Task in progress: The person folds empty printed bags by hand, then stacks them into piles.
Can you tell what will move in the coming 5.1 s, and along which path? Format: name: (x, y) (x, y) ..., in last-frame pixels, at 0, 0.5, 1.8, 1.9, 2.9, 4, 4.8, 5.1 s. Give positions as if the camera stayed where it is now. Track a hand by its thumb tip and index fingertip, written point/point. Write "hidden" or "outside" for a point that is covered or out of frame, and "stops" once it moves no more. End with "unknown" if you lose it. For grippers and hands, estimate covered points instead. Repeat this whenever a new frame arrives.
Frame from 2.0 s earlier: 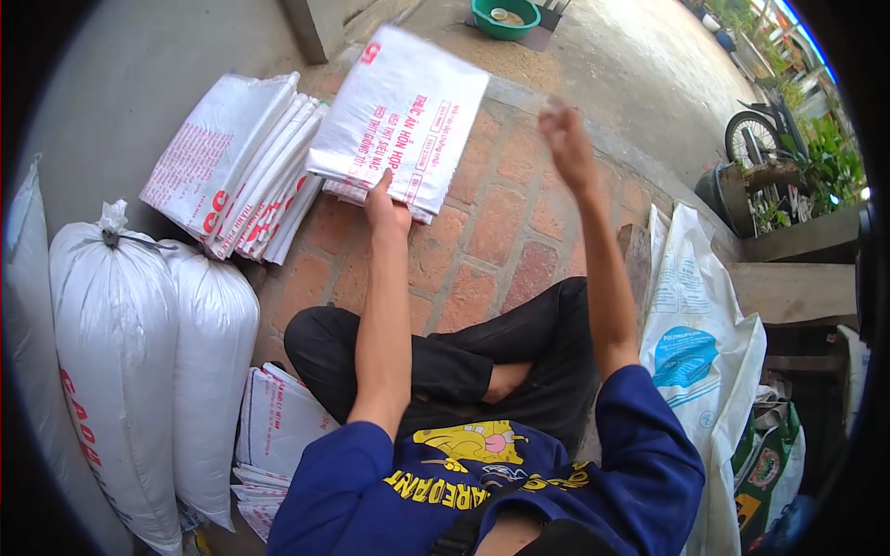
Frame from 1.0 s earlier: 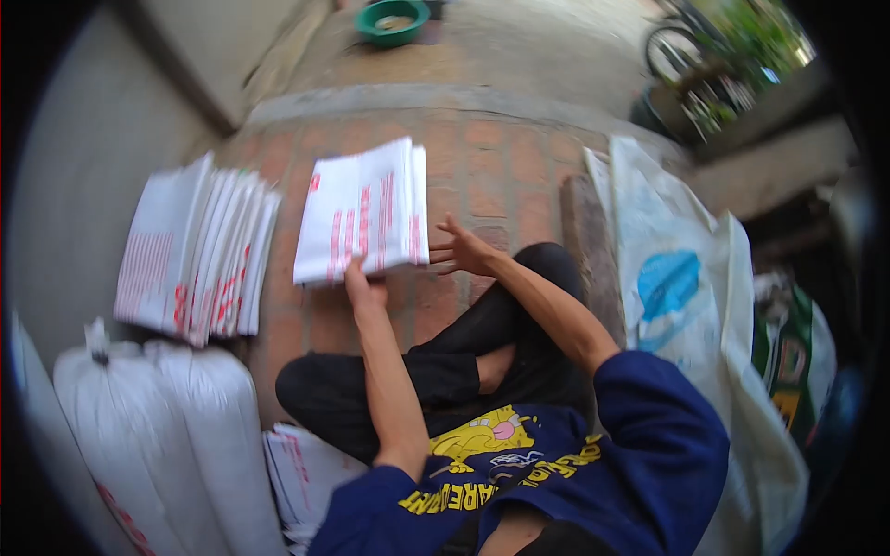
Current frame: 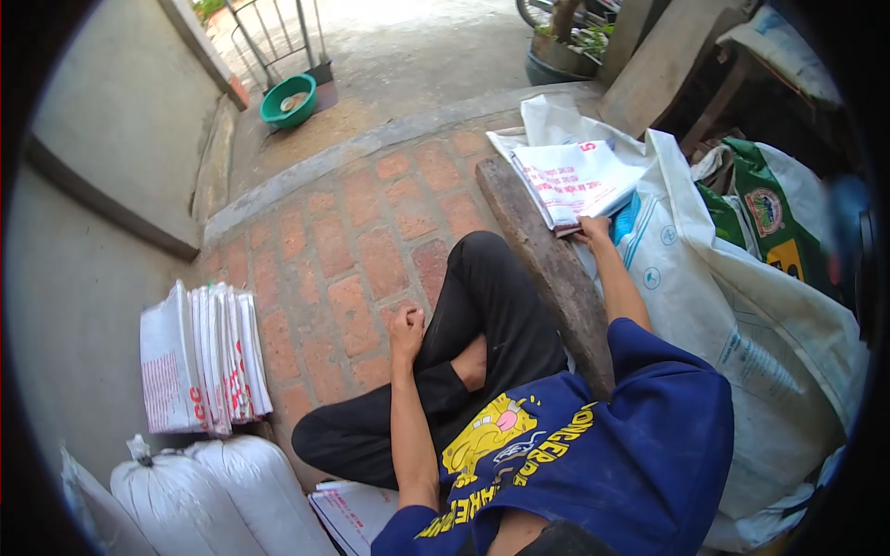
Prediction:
white woven bag printed 552SF: (356, 514) (356, 514) (338, 446) (378, 425) (381, 402) (407, 370) (223, 138) (211, 91)
left hand: (416, 308)/(415, 306) (403, 384)/(395, 380) (391, 457)/(384, 441) (451, 444)/(445, 421) (320, 360)/(293, 335) (354, 340)/(353, 330) (61, 253)/(65, 238) (67, 291)/(68, 274)
right hand: (575, 216)/(596, 216) (441, 252)/(459, 239) (358, 301)/(356, 319) (349, 338)/(348, 342) (367, 358)/(355, 362) (369, 343)/(357, 319) outside outside

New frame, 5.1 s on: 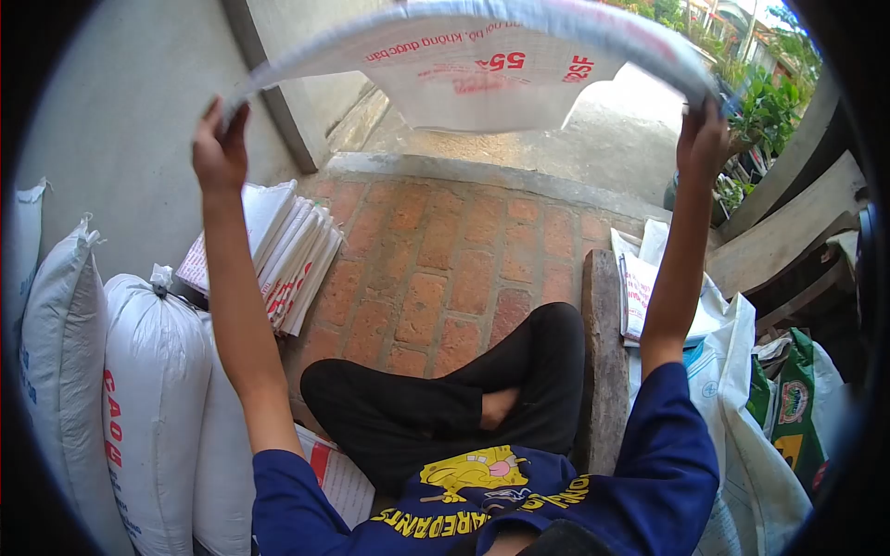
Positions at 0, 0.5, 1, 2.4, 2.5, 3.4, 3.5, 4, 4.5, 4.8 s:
white woven bag printed 552SF: (480, 67) (457, 243) (467, 290) (524, 324) (522, 330) (526, 336) (527, 332) (524, 325) (529, 341) (518, 362)
left hand: (214, 108)/(224, 97) (273, 302)/(277, 292) (296, 330)/(296, 322) (584, 444)/(599, 426) (577, 448)/(596, 427) (549, 469)/(567, 451) (545, 471)/(563, 453) (519, 444)/(530, 429) (467, 416)/(471, 392) (400, 456)/(381, 425)
right hand: (704, 101)/(711, 92) (626, 314)/(621, 305) (642, 351)/(637, 341) (597, 421)/(611, 410) (581, 417)/(598, 407) (545, 279)/(564, 291) (547, 277)/(561, 290) (604, 302)/(597, 274) (595, 357)/(588, 353) (638, 374)/(623, 365)

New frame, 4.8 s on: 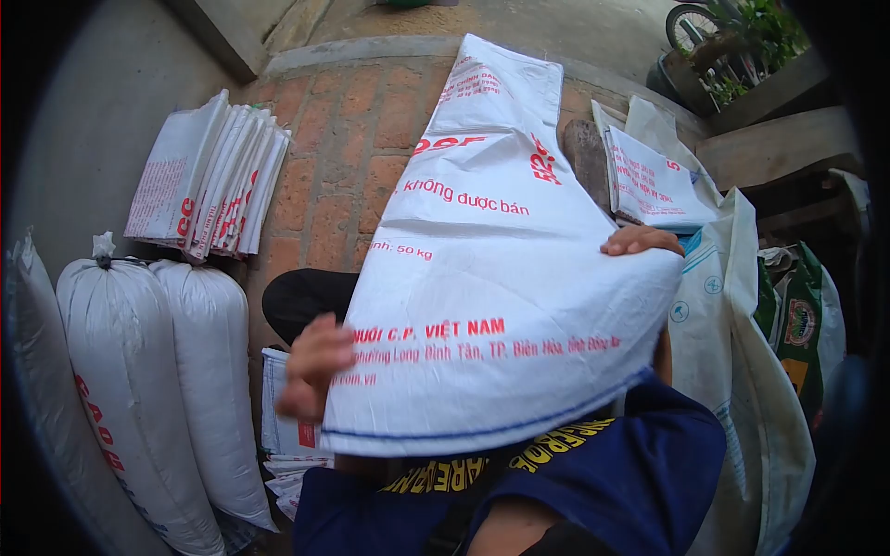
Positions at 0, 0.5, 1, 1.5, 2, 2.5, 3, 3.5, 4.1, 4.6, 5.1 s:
white woven bag printed 552SF: (503, 243) (509, 202) (503, 204) (516, 222) (493, 253) (496, 260) (484, 251) (505, 246) (496, 228) (492, 230) (498, 247)
left hand: (366, 389)/(334, 352) (429, 259)/(418, 251) (424, 272)/(412, 254) (422, 318)/(412, 303) (391, 352)/(376, 344) (434, 366)/(418, 361) (326, 366)/(321, 323) (405, 320)/(403, 298) (431, 269)/(399, 251) (403, 264)/(389, 240) (434, 301)/(422, 259)
right hand: (651, 261)/(630, 249) (587, 232)/(591, 231) (566, 319)/(570, 265) (628, 286)/(635, 269) (531, 153)/(548, 157) (579, 200)/(581, 185) (569, 294)/(561, 250) (641, 289)/(632, 265) (561, 289)/(586, 234) (576, 294)/(570, 280) (618, 306)/(603, 294)

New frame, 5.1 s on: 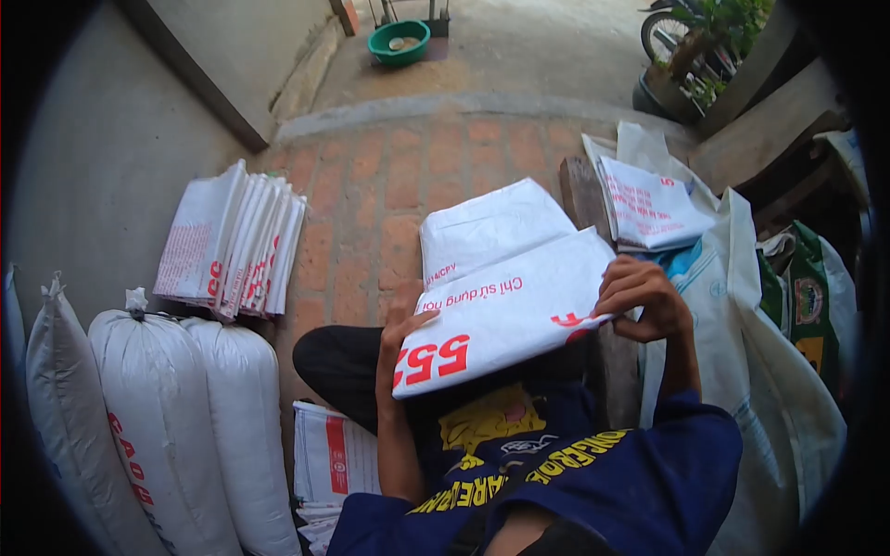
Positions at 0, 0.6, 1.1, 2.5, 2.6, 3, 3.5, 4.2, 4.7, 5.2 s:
white woven bag printed 552SF: (503, 289) (475, 244) (503, 267) (636, 207) (646, 208) (651, 199) stops
white woven bag printed 551F: (335, 453) (335, 453) (335, 453) (335, 453) (335, 453) (335, 453) (335, 453) (334, 466) (319, 405) (392, 389)
left hand: (451, 344)/(436, 307) (418, 300)/(418, 295) (439, 310)/(424, 300) (452, 304)/(433, 276) (452, 304)/(434, 278) (452, 309)/(447, 290) (333, 389)/(321, 382) (350, 425)/(340, 431) (348, 417)/(338, 406) (381, 362)/(363, 350)
right hand: (617, 325)/(599, 316) (561, 242)/(562, 224) (567, 250)/(578, 254) (686, 190)/(691, 186) (613, 201)/(622, 185) (610, 209)/(610, 192) (544, 203)/(535, 216) (548, 205)/(534, 214) (484, 217)/(479, 210) (380, 333)/(375, 308)

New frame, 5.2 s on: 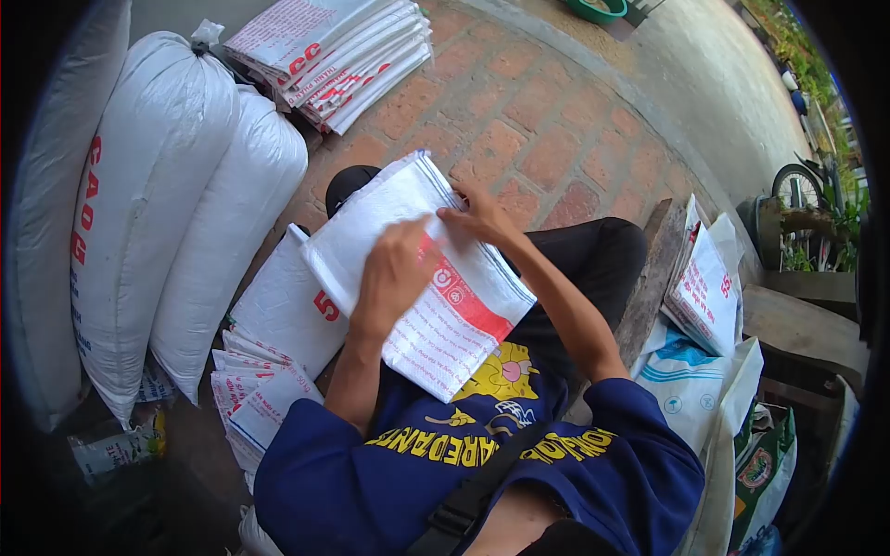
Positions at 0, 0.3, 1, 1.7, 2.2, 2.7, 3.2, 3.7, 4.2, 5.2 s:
white woven bag printed 551F: (421, 275) (412, 281) (436, 274) (439, 265) (442, 265) (435, 273) (436, 271) (508, 180) (772, 26) (592, 149)
left hand: (441, 242)/(428, 219) (414, 192)/(394, 194) (449, 193)/(455, 200) (428, 202)/(429, 203) (400, 245)/(407, 213) (412, 240)/(419, 212) (419, 236)/(425, 206) (463, 27)/(466, 31) unknown
right hand: (440, 213)/(448, 188) (411, 274)/(417, 215) (470, 190)/(451, 198) (485, 198)/(477, 211) (466, 207)/(450, 203) (448, 241)/(452, 214) (444, 238)/(433, 227) (597, 93)/(575, 92) unknown

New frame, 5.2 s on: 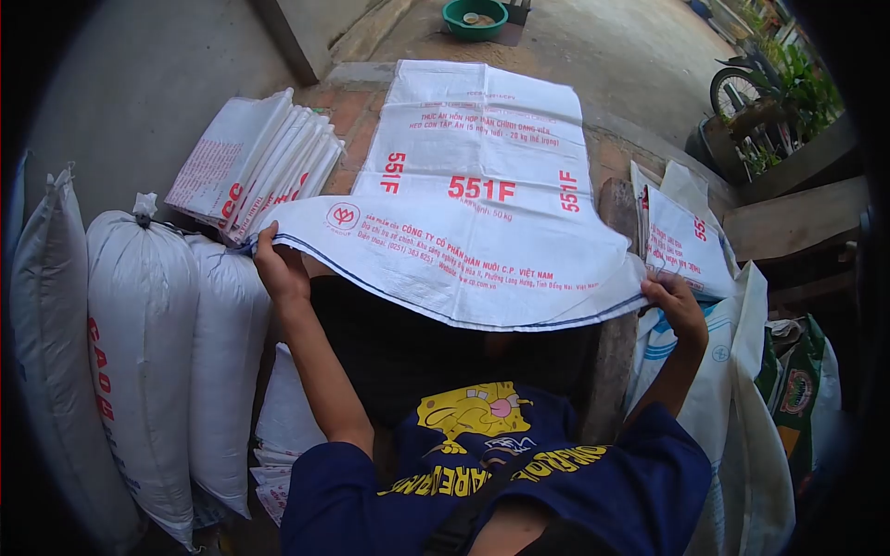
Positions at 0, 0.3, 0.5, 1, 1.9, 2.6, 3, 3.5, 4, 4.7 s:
white woven bag printed 551F: (476, 195) (478, 208) (475, 218) (455, 238) (533, 256) (520, 298) (530, 301) (530, 290) (528, 278) (572, 309)
left hand: (272, 223)/(279, 211) (260, 268)/(275, 250) (273, 314)/(284, 297) (264, 280)/(277, 276) (580, 404)/(593, 399) (540, 419)/(553, 400) (547, 433)/(563, 419) (534, 445)/(548, 434) (551, 400)/(553, 376) (497, 334)/(490, 310)
right hand: (644, 281)/(635, 292) (682, 299)/(677, 305) (617, 252)/(627, 231) (432, 315)/(446, 302) (599, 364)/(605, 334) (566, 422)/(570, 361) (652, 310)/(643, 271) (592, 227)/(609, 187) (572, 394)/(570, 339) (712, 412)/(714, 386)

